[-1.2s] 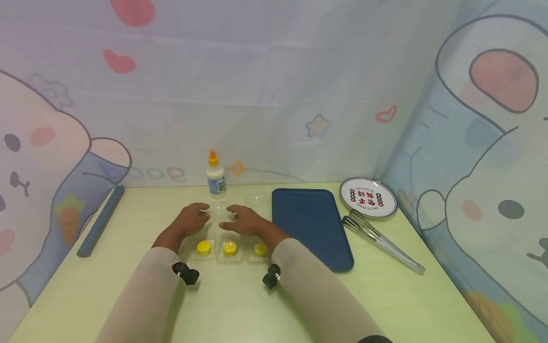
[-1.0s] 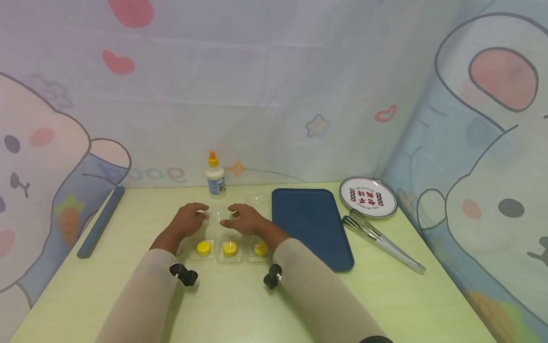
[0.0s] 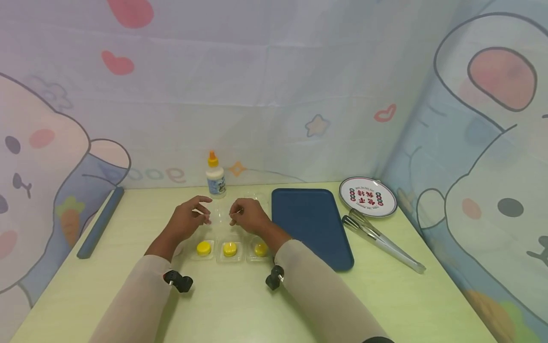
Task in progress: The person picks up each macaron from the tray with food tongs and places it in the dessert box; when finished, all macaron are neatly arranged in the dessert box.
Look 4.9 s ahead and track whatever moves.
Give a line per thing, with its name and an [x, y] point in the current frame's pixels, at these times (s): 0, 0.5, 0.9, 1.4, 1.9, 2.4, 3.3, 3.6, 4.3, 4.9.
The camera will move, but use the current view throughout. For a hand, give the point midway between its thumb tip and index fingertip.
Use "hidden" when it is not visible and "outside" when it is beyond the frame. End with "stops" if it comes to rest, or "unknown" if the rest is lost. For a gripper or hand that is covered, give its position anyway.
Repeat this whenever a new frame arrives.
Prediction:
clear plastic dessert box lid: [220, 216] [219, 217] [216, 215] [212, 217] [206, 225] [203, 235] [202, 243] stops
left hand: [212, 205] [211, 205] [210, 207] [206, 212] [201, 220] [199, 230] [199, 241] stops
right hand: [232, 212] [231, 207] [227, 210] [224, 215] [218, 221] [212, 230] [210, 239] stops

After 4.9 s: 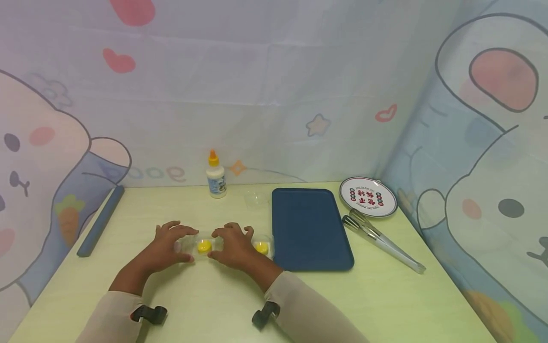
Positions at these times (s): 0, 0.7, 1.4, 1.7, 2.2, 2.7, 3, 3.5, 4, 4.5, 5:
left hand: [200, 242] [208, 233] [221, 219] [226, 215] [234, 211] [242, 206] [245, 202] [248, 201] [246, 199] [245, 200] [241, 198]
right hand: [213, 241] [217, 235] [229, 221] [235, 217] [245, 212] [254, 203] [259, 200] stops

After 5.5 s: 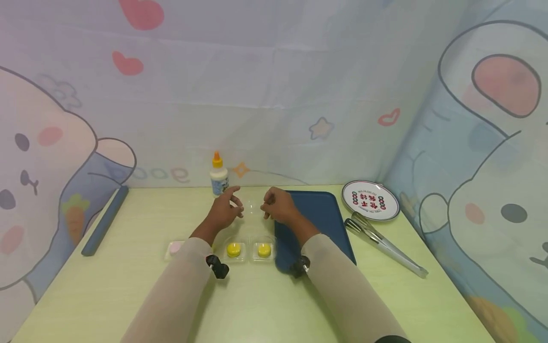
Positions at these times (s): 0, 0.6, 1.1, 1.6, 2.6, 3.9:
clear plastic dessert box lid: [252, 206] [248, 208] [245, 208] [239, 212] [223, 219] [186, 233]
left hand: [242, 195] [240, 198] [240, 199] [234, 206] [220, 216] [185, 228]
right hand: [261, 202] [256, 201] [254, 203] [249, 210] [232, 217] [198, 230]

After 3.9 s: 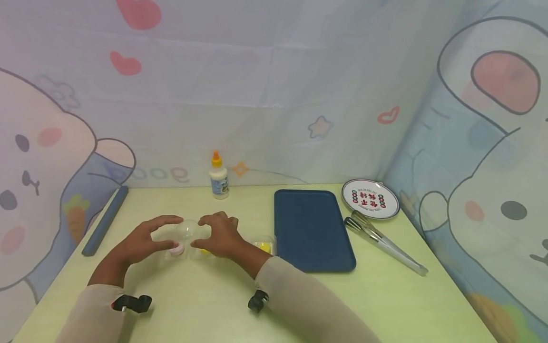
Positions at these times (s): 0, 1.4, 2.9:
clear plastic dessert box lid: [186, 232] [176, 245] [177, 247]
left hand: [185, 228] [173, 238] [174, 239]
right hand: [198, 230] [186, 241] [209, 227]

